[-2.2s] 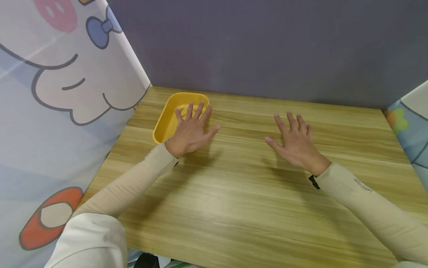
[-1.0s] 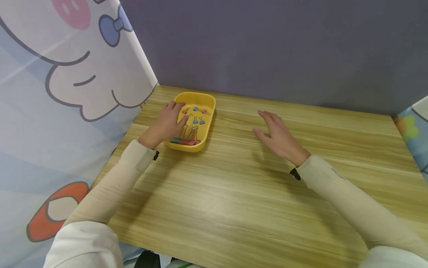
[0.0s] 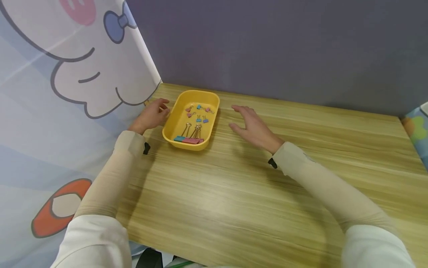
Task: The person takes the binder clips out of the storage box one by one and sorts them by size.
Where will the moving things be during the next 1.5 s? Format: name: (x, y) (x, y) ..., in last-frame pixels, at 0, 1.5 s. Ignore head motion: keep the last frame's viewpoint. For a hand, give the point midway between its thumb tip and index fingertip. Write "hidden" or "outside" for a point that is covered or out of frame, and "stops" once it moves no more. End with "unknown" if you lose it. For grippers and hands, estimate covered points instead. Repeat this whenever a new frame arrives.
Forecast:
right hand: (230, 114) (186, 127)

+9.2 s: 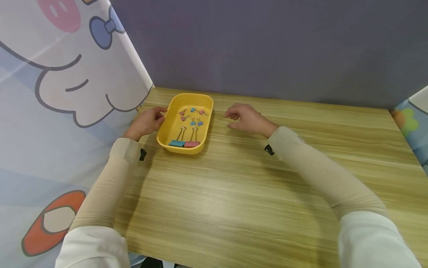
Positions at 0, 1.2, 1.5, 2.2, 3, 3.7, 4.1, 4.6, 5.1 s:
large blue binder clip: (177, 144) (177, 144) (177, 144) (177, 144) (176, 144) (175, 143) (176, 143) (177, 141) (179, 134)
right hand: (225, 121) (190, 134) (183, 138) (181, 144) (178, 147) (177, 147) (176, 146) (176, 143) (180, 135)

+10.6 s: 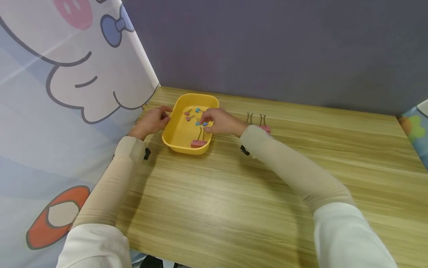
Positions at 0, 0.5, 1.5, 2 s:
large pink binder clip: (199, 144) (199, 144) (197, 143) (194, 136)
right hand: (201, 126) (193, 138) (194, 143) (191, 137)

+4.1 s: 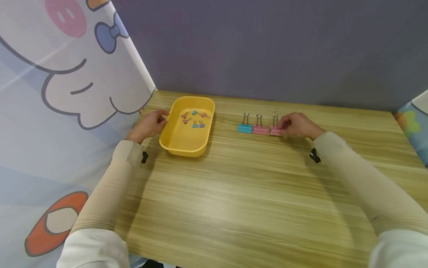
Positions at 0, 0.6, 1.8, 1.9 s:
right hand: (282, 132) (277, 132) (213, 119) (210, 120)

